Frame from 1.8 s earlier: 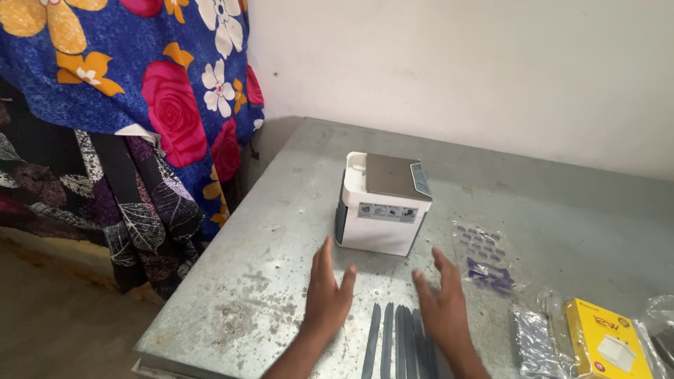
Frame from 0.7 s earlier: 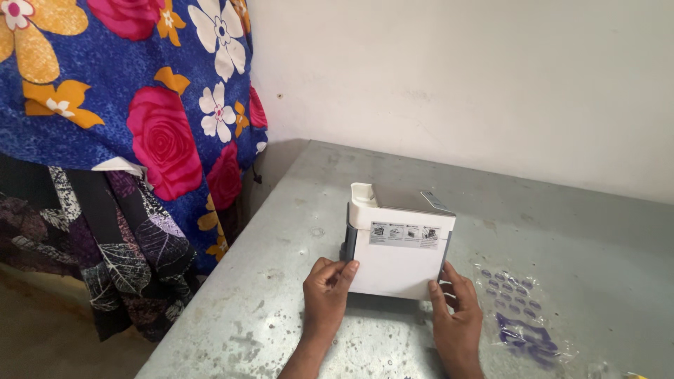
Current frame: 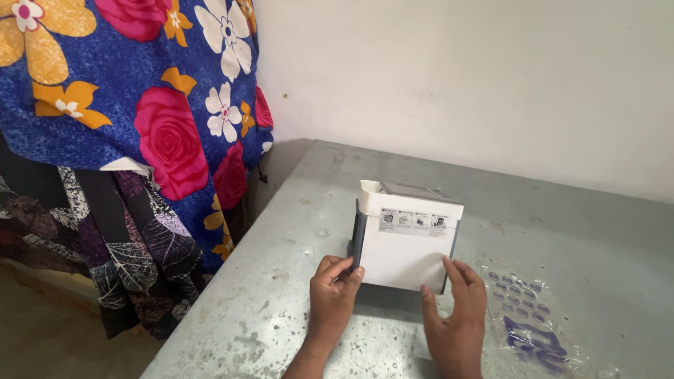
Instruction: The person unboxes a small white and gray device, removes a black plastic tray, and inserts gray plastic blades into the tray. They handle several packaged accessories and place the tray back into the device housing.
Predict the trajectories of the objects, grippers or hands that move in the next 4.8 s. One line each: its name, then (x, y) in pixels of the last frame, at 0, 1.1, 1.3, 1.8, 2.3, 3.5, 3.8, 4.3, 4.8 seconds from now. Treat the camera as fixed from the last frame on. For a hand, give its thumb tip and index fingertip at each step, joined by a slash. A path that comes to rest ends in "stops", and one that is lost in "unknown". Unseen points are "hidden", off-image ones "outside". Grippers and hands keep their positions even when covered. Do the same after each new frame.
right hand: (425, 288)/(447, 257) (370, 279)/(389, 230) (371, 280)/(390, 231) (370, 280)/(389, 232) stops

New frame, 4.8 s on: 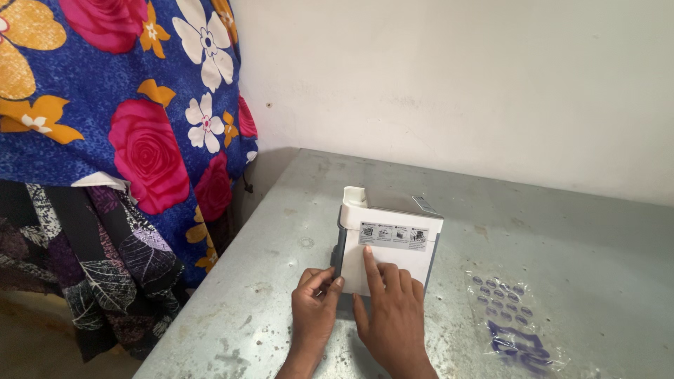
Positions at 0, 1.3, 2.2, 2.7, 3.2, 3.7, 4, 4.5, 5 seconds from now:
left hand: (342, 281)/(345, 272) (341, 280)/(340, 271) (337, 282)/(336, 269) outside/(399, 352) outside outside outside outside outside
right hand: (355, 298)/(370, 248) (355, 309)/(368, 254) (355, 315)/(366, 261) outside outside outside outside/(340, 368) outside/(328, 364) outside/(311, 376)

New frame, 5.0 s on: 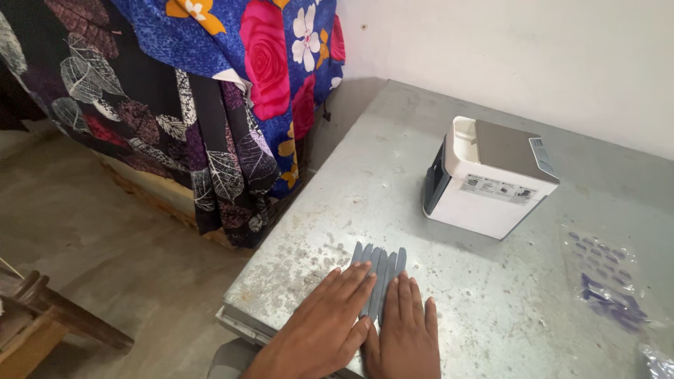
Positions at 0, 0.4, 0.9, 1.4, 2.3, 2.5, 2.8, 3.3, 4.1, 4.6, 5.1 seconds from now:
bunch of gray plastic blades: (375, 282) (376, 280) (372, 276) (374, 279) (390, 276) stops
left hand: (366, 319)/(366, 277) (359, 318)/(362, 280) (299, 280)/(318, 259) (314, 283)/(312, 279) (517, 319)/(523, 315) (567, 321)/(572, 328) (620, 311)/(615, 302) (613, 334)/(597, 292) (621, 336)/(603, 290) (625, 337)/(606, 293) (626, 337)/(608, 293)
right hand: (370, 318)/(398, 279) (369, 323)/(395, 280) (377, 315)/(393, 276) (355, 319)/(360, 290) (527, 332)/(533, 315) (585, 337)/(590, 327) (655, 312)/(659, 306) (650, 308)/(654, 304) (662, 308)/(669, 302) (669, 306)/outside outside

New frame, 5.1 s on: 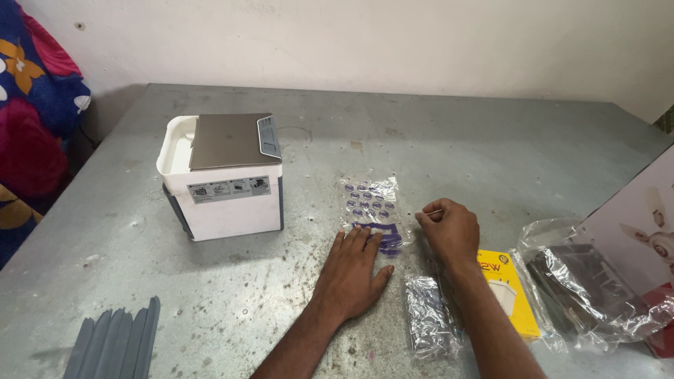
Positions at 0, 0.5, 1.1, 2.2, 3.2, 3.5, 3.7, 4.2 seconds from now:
bunch of gray plastic blades: (113, 348) (113, 348) (113, 348) (113, 348) (109, 354) (107, 347) (106, 344) (98, 342)
left hand: (390, 267)/(375, 232) (392, 264)/(379, 230) (418, 217)/(416, 214) (363, 269)/(361, 228) outside/(79, 325) outside/(82, 336) outside/(77, 337) outside/(73, 351)
right hand: (422, 216)/(425, 213) (422, 216)/(423, 209) (434, 215)/(434, 208) (401, 218)/(405, 206) outside/(102, 337) outside/(107, 337) outside/(97, 338) outside/(93, 351)

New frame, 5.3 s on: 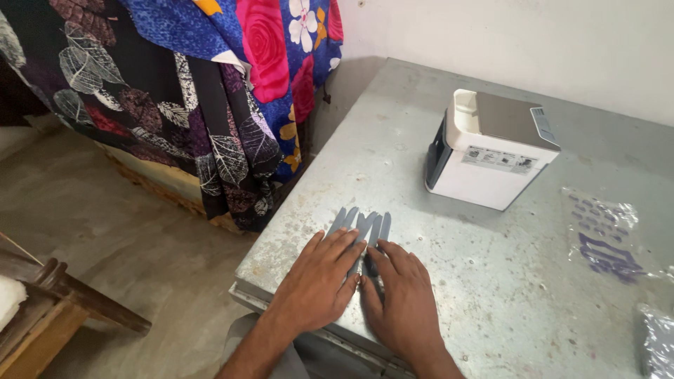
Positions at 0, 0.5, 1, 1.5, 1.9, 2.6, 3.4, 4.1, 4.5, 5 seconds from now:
bunch of gray plastic blades: (358, 243) (375, 245) stops
black plastic tray in a clear bag: outside outside outside outside outside outside outside outside outside (562, 310)
left hand: (354, 276)/(358, 242) (462, 343)/(477, 314) outside outside outside outside outside outside (597, 323)/(596, 284) (509, 263)/(506, 244)
right hand: (365, 281)/(374, 251) (485, 356)/(491, 336) outside outside outside outside outside outside outside (573, 365)/(604, 318)

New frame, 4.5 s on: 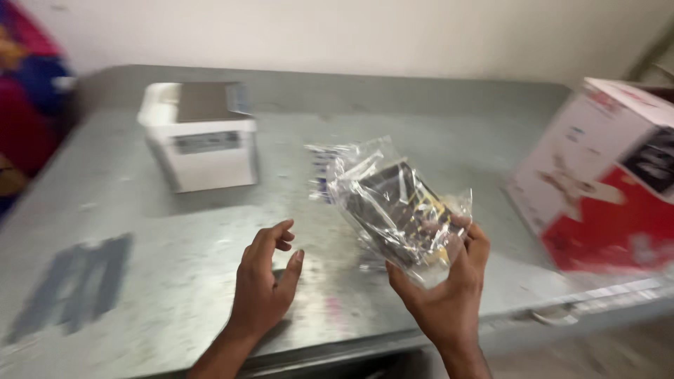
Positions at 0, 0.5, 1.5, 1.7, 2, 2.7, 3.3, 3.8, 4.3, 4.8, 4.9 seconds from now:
black plastic tray in a clear bag: (401, 216) (293, 255) (275, 259) (278, 266) (277, 268) (263, 279) (256, 290) (255, 281) (268, 276) stops
left hand: (300, 256)/(292, 225) (217, 242)/(230, 222) (200, 257)/(211, 248) (211, 263)/(224, 256) (209, 254)/(214, 236) (245, 226)/(229, 233) (231, 236)/(218, 212) (198, 275)/(154, 264) (199, 257)/(203, 233) (187, 255)/(211, 233) (188, 255)/(210, 234)
right hand: (391, 265)/(427, 227) (294, 299)/(301, 250) (323, 257)/(317, 256) (321, 270)/(315, 268) (347, 248)/(325, 256) (300, 271)/(299, 241) (303, 274)/(299, 263) (307, 278)/(302, 269) (304, 274)/(301, 254) stops

